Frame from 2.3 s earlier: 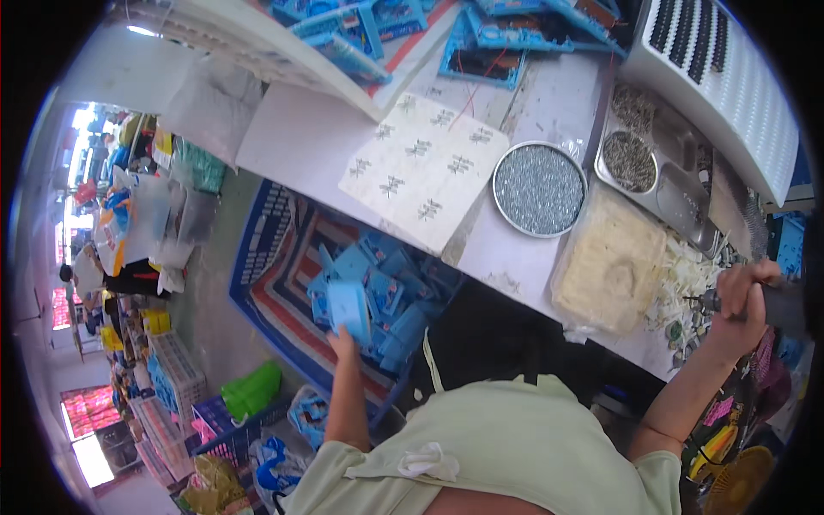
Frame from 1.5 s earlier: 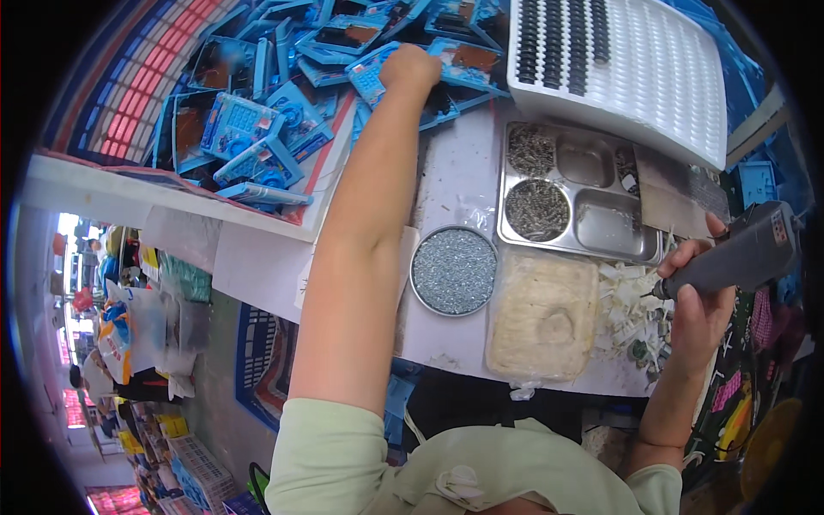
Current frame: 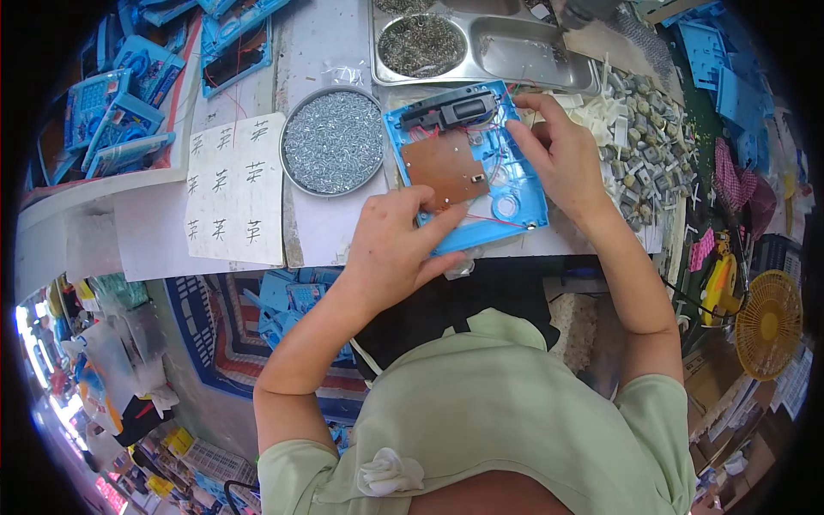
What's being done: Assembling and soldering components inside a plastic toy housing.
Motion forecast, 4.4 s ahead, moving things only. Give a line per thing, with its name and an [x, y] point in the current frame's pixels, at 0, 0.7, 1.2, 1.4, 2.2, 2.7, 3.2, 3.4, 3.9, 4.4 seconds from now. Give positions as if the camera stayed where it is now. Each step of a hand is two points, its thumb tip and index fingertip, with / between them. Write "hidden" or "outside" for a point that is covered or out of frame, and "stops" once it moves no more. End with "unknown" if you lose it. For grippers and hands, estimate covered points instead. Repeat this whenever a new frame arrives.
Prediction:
small round black speaker: hidden hidden hidden hidden hidden hidden hidden [504, 197] [489, 208] [490, 208]
left hand: [450, 254]/[461, 210] [436, 238]/[442, 191] [457, 262]/[455, 255] [396, 245]/[388, 250] [420, 251]/[419, 237] [414, 257]/[416, 246] [422, 245]/[423, 240] stops
right hand: [512, 127]/[520, 108] [560, 121]/[553, 105] [477, 233]/[475, 216] [448, 240]/[441, 222] [546, 148]/[551, 129] unknown

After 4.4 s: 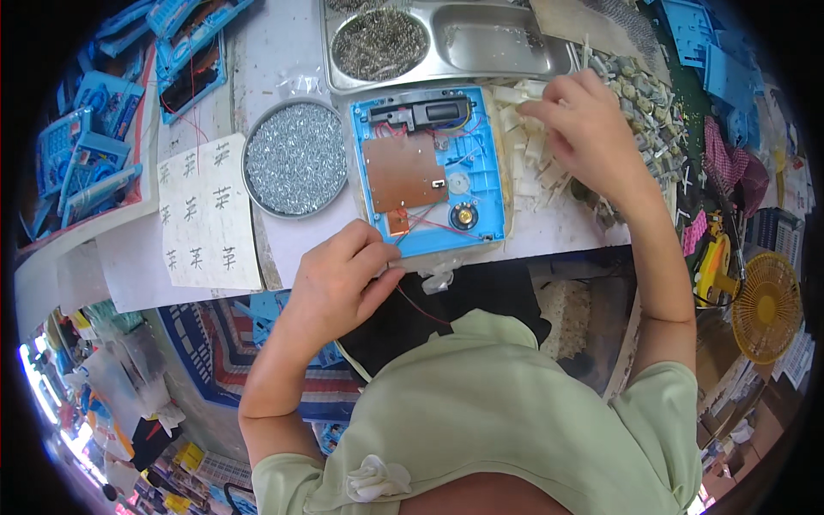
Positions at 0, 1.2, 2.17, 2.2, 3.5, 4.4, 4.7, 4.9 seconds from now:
white plastic lever: hidden [550, 28] [539, 249] [530, 247] [558, 237] [544, 192] [495, 183] [474, 188]
left hand: [391, 265]/[392, 254] [497, 42]/[485, 34] [477, 233]/[484, 217] [473, 233]/[481, 218] [466, 161]/[459, 152] [467, 175]/[460, 168] [432, 157]/[428, 150] [438, 158]/[434, 151]
right hand: [554, 133]/[533, 116] [506, 31]/[503, 38] [522, 240]/[533, 224] [515, 238]/[526, 221] [582, 221]/[550, 216] [558, 200]/[553, 179] [522, 188]/[515, 166] [508, 192]/[499, 175]

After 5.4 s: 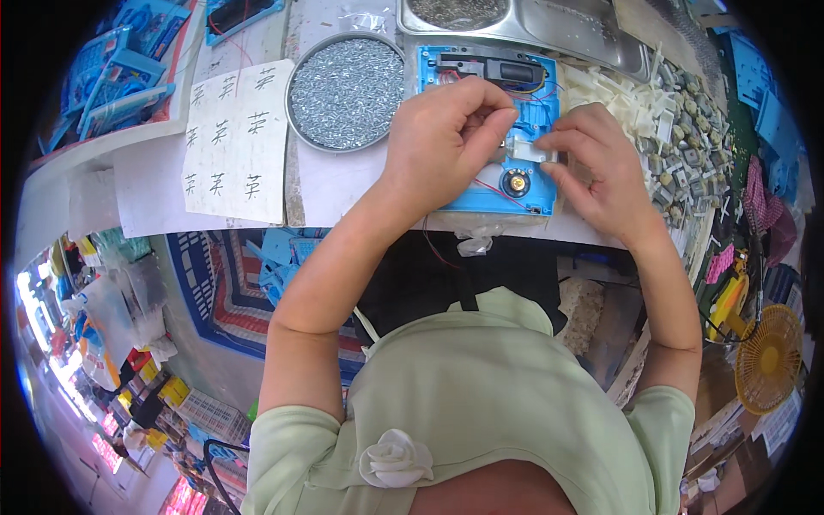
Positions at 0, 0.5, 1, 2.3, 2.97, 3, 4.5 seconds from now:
gray plastic button piece: hidden hidden hidden [651, 160] [708, 178] [705, 176] [684, 187]
left hand: [512, 117]/[505, 113] [480, 143]/[477, 102] [450, 169]/[456, 149] [651, 146]/[642, 143] [707, 66]/[708, 62] [702, 60]/[703, 55] [698, 51]/[695, 46]
right hand: [553, 165]/[550, 146] [601, 177]/[601, 143] [644, 176]/[642, 157] [647, 173]/[663, 159] [709, 198]/[720, 171] [704, 197]/[716, 168] [675, 207]/[689, 173]

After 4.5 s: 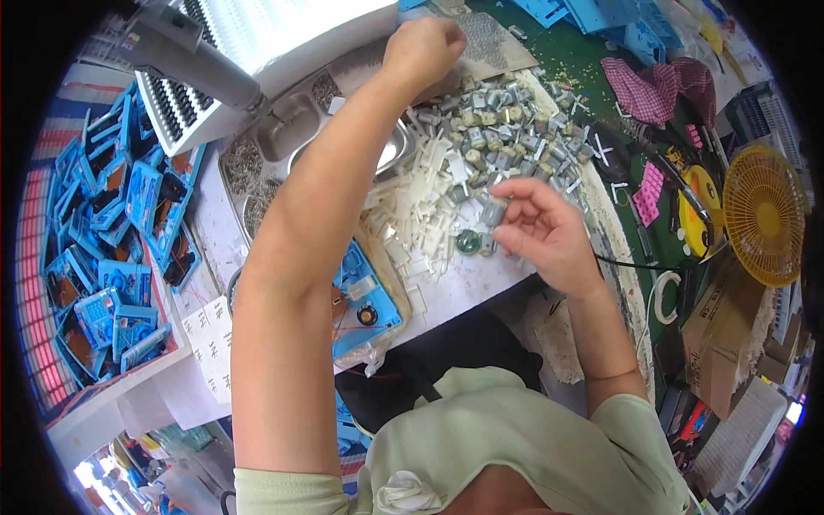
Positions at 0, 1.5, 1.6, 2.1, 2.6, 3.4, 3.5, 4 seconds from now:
gray plastic button piece: [494, 211] [467, 230] [465, 234] [355, 337] [356, 350] [355, 358] [359, 354] [389, 300]
left hand: [462, 47]/[461, 42] [371, 323]/[372, 313] [373, 339]/[372, 329] [386, 347]/[365, 327] [375, 348]/[360, 343] [373, 353]/[357, 350] [374, 350]/[358, 347] [365, 296]/[341, 280]
right hand: [496, 237]/[491, 194] [493, 232]/[472, 212] [493, 235]/[469, 215] [392, 335]/[372, 301] [392, 340]/[369, 310] [392, 351]/[363, 344] [397, 346]/[368, 341] [426, 294]/[406, 276]

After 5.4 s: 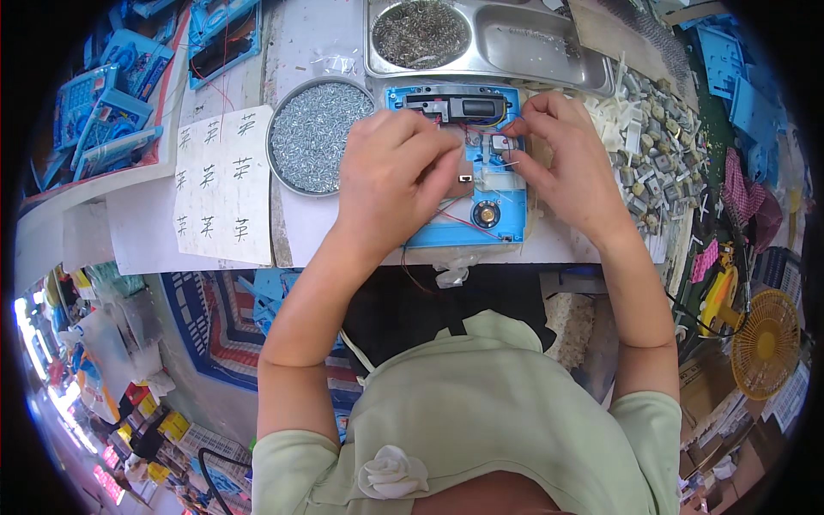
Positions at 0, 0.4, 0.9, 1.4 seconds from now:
left hand: [454, 156]/[452, 147] [471, 125]/[469, 116] [492, 140]/[501, 132] [496, 137]/[500, 128]
right hand: [518, 156]/[516, 129] [510, 150]/[520, 129] [527, 120]/[517, 111] [526, 120]/[515, 109]

